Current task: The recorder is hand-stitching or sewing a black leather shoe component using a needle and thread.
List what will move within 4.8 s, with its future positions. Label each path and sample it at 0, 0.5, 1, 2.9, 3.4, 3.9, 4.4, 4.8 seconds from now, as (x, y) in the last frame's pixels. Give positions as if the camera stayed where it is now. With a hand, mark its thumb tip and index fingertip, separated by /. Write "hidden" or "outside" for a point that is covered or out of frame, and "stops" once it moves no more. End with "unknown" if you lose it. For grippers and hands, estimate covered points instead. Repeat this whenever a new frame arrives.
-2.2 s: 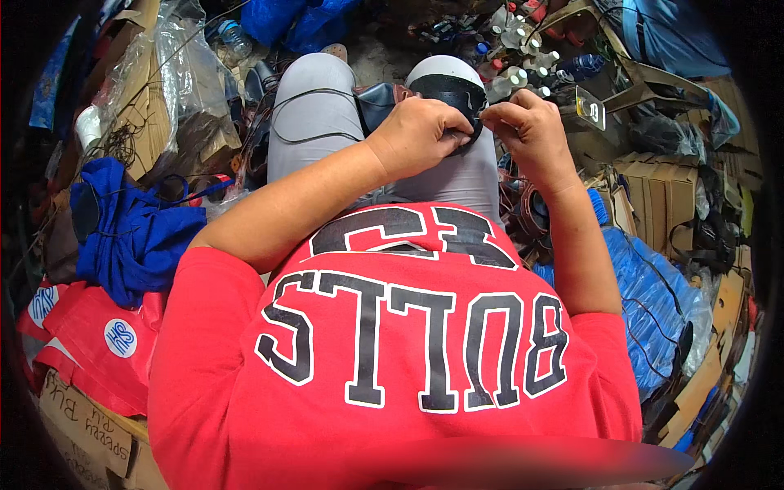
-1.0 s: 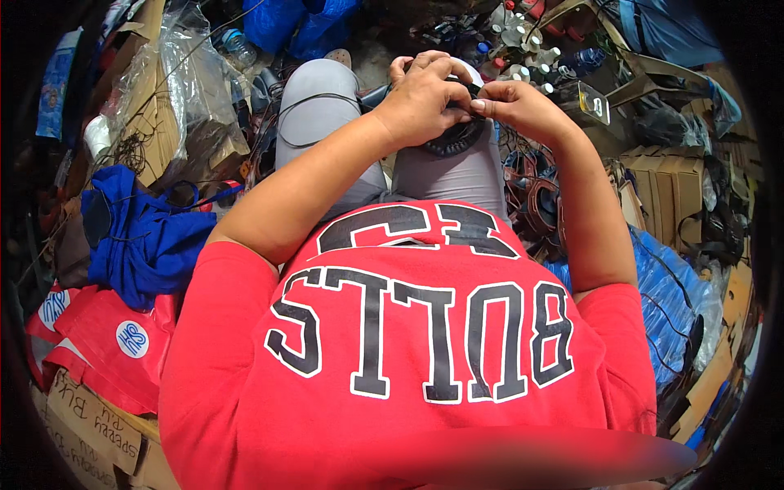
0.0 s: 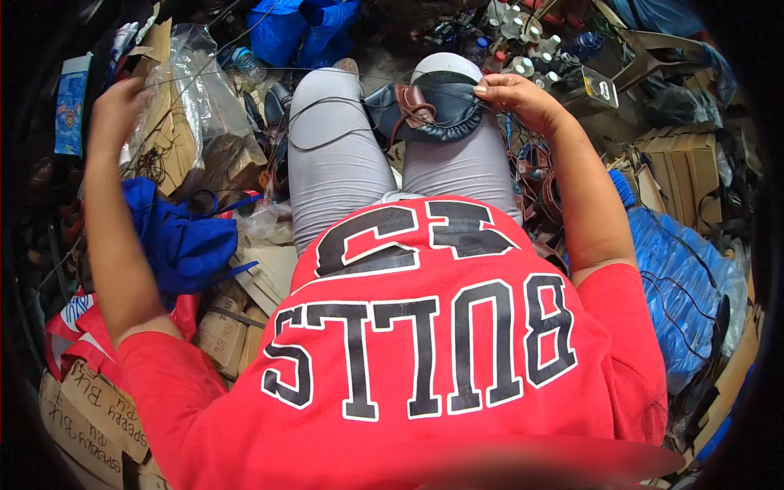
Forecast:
black leather shoe upper: (429, 108) (446, 118) (442, 118) (424, 108) (424, 110) (425, 111) (443, 116) (442, 118)
needle with black thread: (153, 83) (465, 87) (465, 84) hidden hidden hidden (460, 101) (462, 106)
left hand: (151, 98)/(144, 94) (445, 101)/(451, 86) (450, 102)/(454, 91) unknown
right hand: (474, 90)/(483, 102) (475, 90)/(484, 101) (469, 88)/(475, 97) (476, 120)/(480, 101) (472, 120)/(479, 106) stops

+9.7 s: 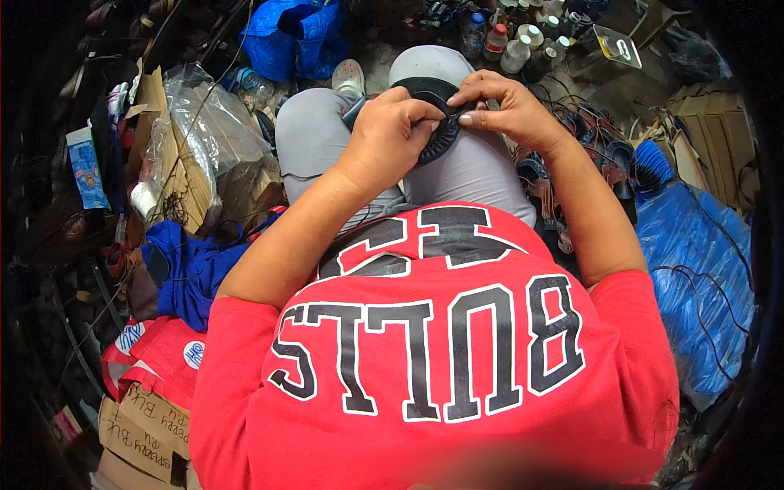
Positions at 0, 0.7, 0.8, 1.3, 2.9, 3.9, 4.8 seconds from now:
black leather shoe upper: (435, 125) (434, 129) (433, 128) (424, 124) (414, 102) (408, 115) (421, 105)
needle with black thread: (451, 114) (450, 113) (449, 111) (461, 93) (576, 101) (430, 71) (443, 88)
left hand: (430, 123)/(438, 116) (438, 122)/(440, 112) (434, 122)/(437, 111) (437, 95)/(440, 87) (443, 54)/(444, 61) (427, 82)/(435, 74) (430, 135)/(415, 101)
right hand: (464, 126)/(453, 110) (460, 110)/(452, 102) (463, 110)/(454, 102) (468, 107)/(466, 91) (655, 92)/(635, 133) (438, 81)/(422, 49) (437, 91)/(458, 94)

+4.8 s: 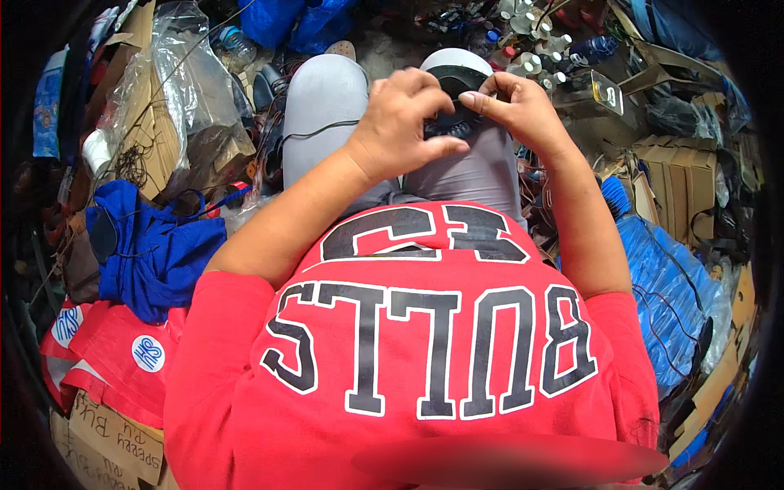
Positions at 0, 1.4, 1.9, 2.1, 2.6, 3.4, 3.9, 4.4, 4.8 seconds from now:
black leather shoe upper: (451, 105) (458, 122) (453, 123) (452, 123) (456, 120) (457, 118) (449, 111) (470, 111) (463, 107)
needle with black thread: (473, 96) (500, 92) (488, 114) (483, 115) (476, 119) (456, 79) (571, 161) (538, 143) (513, 132)
left hand: (455, 137)/(452, 101) (458, 109)/(478, 87) (451, 117)/(455, 104) (451, 117)/(453, 106) (456, 123)/(452, 114) (462, 123)/(460, 121) (459, 122)/(462, 95) (474, 133)/(471, 117) (472, 135)/(469, 131)
right hand: (470, 97)/(482, 105) (505, 99)/(487, 89) (503, 130)/(498, 118) (498, 130)/(493, 119) (486, 137)/(485, 122) (456, 79)/(458, 77) (606, 163)/(595, 150) unknown

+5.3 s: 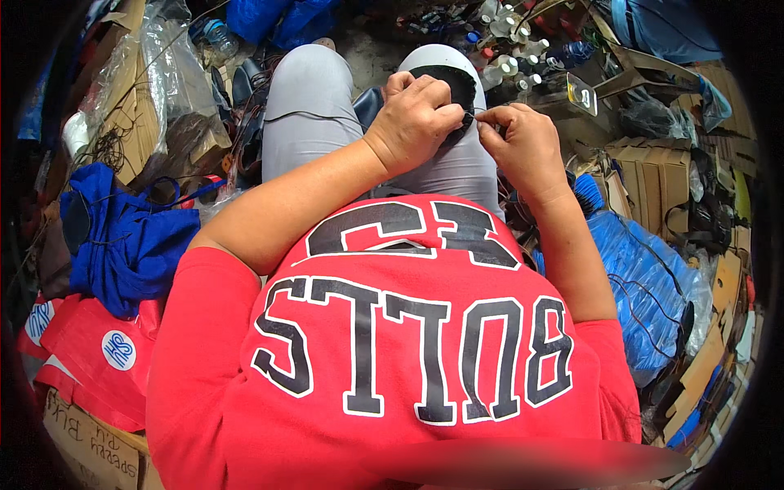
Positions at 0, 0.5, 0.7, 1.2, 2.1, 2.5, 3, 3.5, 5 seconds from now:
black leather shoe upper: (446, 98) (445, 98) (445, 95) (448, 88) (451, 100) (449, 96) (448, 96) (446, 92) (426, 113)
needle with black thread: (472, 115) (465, 110) (462, 108) (457, 37) (480, 92) (490, 119) (475, 115) (460, 98) (515, 96)
left hand: (453, 126)/(451, 122) (454, 125)/(449, 123) (452, 125)/(449, 124) (452, 120)/(449, 119) (457, 120)/(458, 110) (456, 121)/(452, 115) (457, 123)/(453, 116) (457, 120)/(455, 114) (465, 98)/(476, 97)
right hand: (482, 122)/(482, 116) (469, 121)/(470, 117) (471, 100)/(480, 82) (460, 31)/(464, 32) (735, 207)/(736, 189) (505, 138)/(503, 127) (486, 125)/(486, 117) (470, 95)/(473, 78) (509, 95)/(518, 111)

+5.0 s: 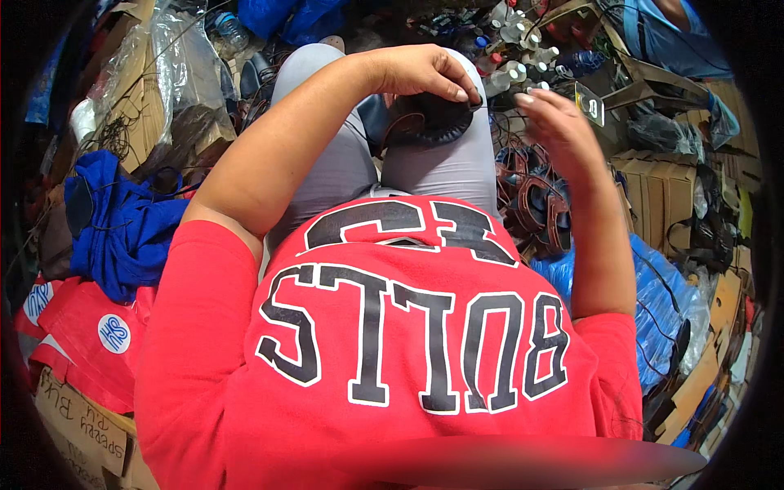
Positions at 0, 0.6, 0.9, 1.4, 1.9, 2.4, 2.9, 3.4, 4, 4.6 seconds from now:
needle with black thread: (517, 103) (479, 109) (475, 111) (473, 109) (471, 104) (473, 113) (470, 116) (470, 117) (474, 116) (464, 112)
left hand: (466, 103)/(478, 102) (459, 110)/(473, 103) (459, 109)/(474, 103) (460, 110)/(472, 103) (464, 105)/(471, 98) (462, 105)/(471, 102) (453, 108)/(472, 105) (460, 114)/(470, 108) (459, 111)/(471, 107) (455, 103)/(464, 91)
right hand: (511, 102)/(519, 118) (496, 119)/(494, 107) (489, 117)/(488, 109) (486, 117)/(484, 109) (479, 115)/(478, 107) (487, 127)/(485, 114) (485, 127)/(483, 116) (485, 126)/(479, 116) (482, 121)/(477, 114) (470, 121)/(468, 110)

